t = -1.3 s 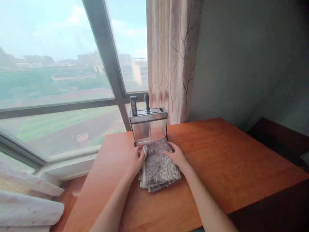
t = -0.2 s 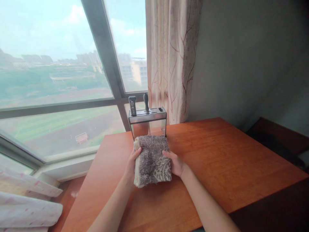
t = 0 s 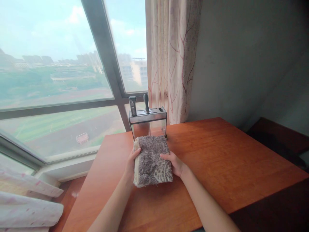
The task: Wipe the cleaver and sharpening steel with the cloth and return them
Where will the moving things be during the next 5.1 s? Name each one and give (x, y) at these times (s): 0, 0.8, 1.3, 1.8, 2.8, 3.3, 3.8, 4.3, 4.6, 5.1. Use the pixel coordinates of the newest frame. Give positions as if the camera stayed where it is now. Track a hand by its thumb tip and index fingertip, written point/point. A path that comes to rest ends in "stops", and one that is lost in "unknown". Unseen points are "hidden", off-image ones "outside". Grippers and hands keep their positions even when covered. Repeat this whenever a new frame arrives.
grey patterned cloth: (153, 161) (158, 160) (156, 161) (157, 161) (156, 158) (156, 158) (156, 158) (163, 154) (161, 160) (162, 163)
steel cleaver with dark handle: (139, 126) (139, 126) (139, 126) (139, 126) (139, 125) (137, 106) (129, 91) (146, 133) (149, 146) (153, 152)
left hand: (143, 149)/(145, 144) (153, 157)/(154, 152) (151, 159)/(156, 153) (152, 155)/(153, 149) (138, 110)/(135, 106) (132, 90)/(131, 91) (108, 62)/(108, 63) (124, 132)/(123, 132) (127, 142)/(128, 142) (133, 145)/(136, 148)
right hand: (161, 156)/(157, 152) (165, 150)/(163, 147) (163, 152)/(160, 148) (164, 154)/(159, 152) (165, 150)/(160, 149) (165, 151)/(159, 150) (165, 150)/(159, 150) (177, 141)/(166, 139) (174, 143)/(163, 142) (170, 147)/(164, 147)

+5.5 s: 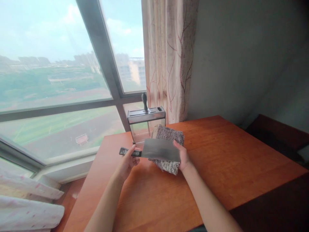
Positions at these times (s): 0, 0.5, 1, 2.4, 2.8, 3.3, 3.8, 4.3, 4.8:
grey patterned cloth: (168, 148) (171, 141) (163, 155) (167, 158) (162, 161) (162, 167) (164, 163) (162, 166) (162, 168)
steel cleaver with dark handle: (156, 150) (154, 154) (147, 160) (158, 161) (150, 156) (148, 153) (153, 160) (147, 158) (146, 153)
left hand: (136, 147)/(139, 151) (133, 146)/(133, 152) (129, 135)/(132, 144) (160, 133)/(154, 140) (146, 125)/(147, 135) (138, 123)/(140, 133) (153, 127)/(152, 137) (144, 125)/(147, 132) (138, 123)/(141, 129)
right hand: (173, 142)/(166, 143) (177, 140)/(169, 140) (167, 146)/(160, 147) (165, 146)/(163, 142) (159, 151)/(158, 148) (157, 159)/(155, 153) (160, 152)/(159, 147) (156, 157)/(155, 152) (157, 159)/(154, 154)

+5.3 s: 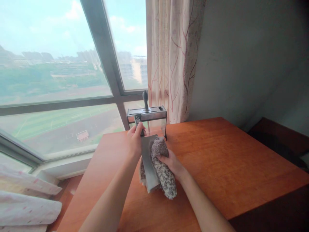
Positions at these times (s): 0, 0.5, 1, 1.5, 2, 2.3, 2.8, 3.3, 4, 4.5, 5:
grey patterned cloth: (162, 167) (160, 171) (162, 167) (157, 177) (164, 167) (163, 169) (162, 173) (165, 156) (161, 166) (163, 161) (162, 172)
steel cleaver with dark handle: (148, 157) (145, 155) (148, 158) (137, 149) (152, 163) (151, 168) (136, 145) (147, 137) (140, 140) (143, 138) (137, 147)
left hand: (141, 123)/(144, 130) (139, 122)/(141, 129) (142, 123)/(145, 130) (123, 118)/(128, 125) (154, 127)/(155, 135) (151, 127)/(151, 134) (112, 119)/(119, 123) (128, 124)/(134, 130) (116, 123)/(121, 129) (121, 125)/(130, 132) (118, 120)/(120, 127)
right hand: (157, 156)/(154, 152) (155, 159)/(152, 155) (155, 157)/(153, 151) (152, 171)/(148, 160) (160, 155)/(158, 149) (159, 155)/(156, 152) (159, 158)/(156, 156) (173, 142)/(164, 139) (165, 148)/(159, 146) (170, 144)/(162, 142) (165, 151)/(158, 154)

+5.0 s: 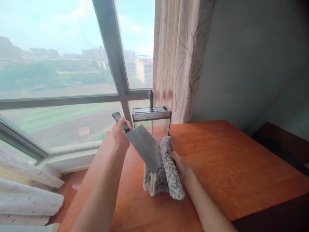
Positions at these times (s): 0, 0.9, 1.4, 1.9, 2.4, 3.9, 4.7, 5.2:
grey patterned cloth: (166, 170) (168, 170) (168, 166) (174, 162) hidden (175, 165) (167, 172) (173, 169)
steel cleaver with dark handle: (142, 144) (156, 169) (156, 169) (157, 170) (160, 176) (158, 163) (154, 161) (156, 159)
left hand: (125, 117)/(126, 124) (158, 128)/(157, 139) (162, 130)/(160, 139) (159, 128)/(158, 138) (164, 131)/(163, 140) (151, 124)/(152, 133) (150, 124)/(152, 132) (145, 123)/(148, 132)
right hand: (169, 150)/(162, 153) (164, 155)/(162, 150) (165, 154)/(163, 144) (172, 152)/(169, 146) unknown

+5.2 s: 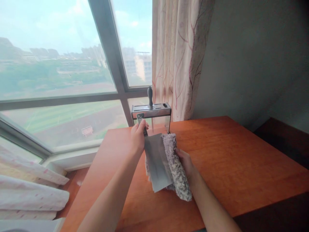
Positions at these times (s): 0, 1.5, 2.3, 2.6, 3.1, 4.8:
grey patterned cloth: (174, 167) (169, 165) (167, 169) (168, 165) (165, 171) hidden
steel cleaver with dark handle: (156, 157) (156, 162) (153, 159) (157, 165) (150, 155) (156, 140)
left hand: (144, 120)/(147, 129) (155, 124)/(156, 132) (151, 122)/(153, 131) (161, 127)/(161, 135) (142, 119)/(145, 127) (135, 135)/(139, 145)
right hand: (173, 149)/(166, 152) (167, 148)/(164, 145) (161, 155)/(159, 149) (164, 150)/(162, 143) (158, 159)/(156, 152) unknown

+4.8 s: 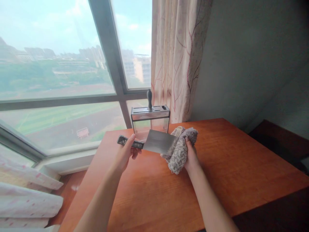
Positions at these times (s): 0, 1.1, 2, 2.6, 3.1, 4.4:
grey patterned cloth: hidden (174, 152) (168, 152) (185, 143) (174, 151) (182, 147)
steel cleaver with dark handle: (155, 142) (159, 133) (172, 135) (168, 135) stops
left hand: (135, 137)/(139, 147) (135, 139)/(141, 142) (151, 147)/(156, 148) (147, 145)/(151, 150) (145, 143)/(150, 149) (143, 144)/(146, 146)

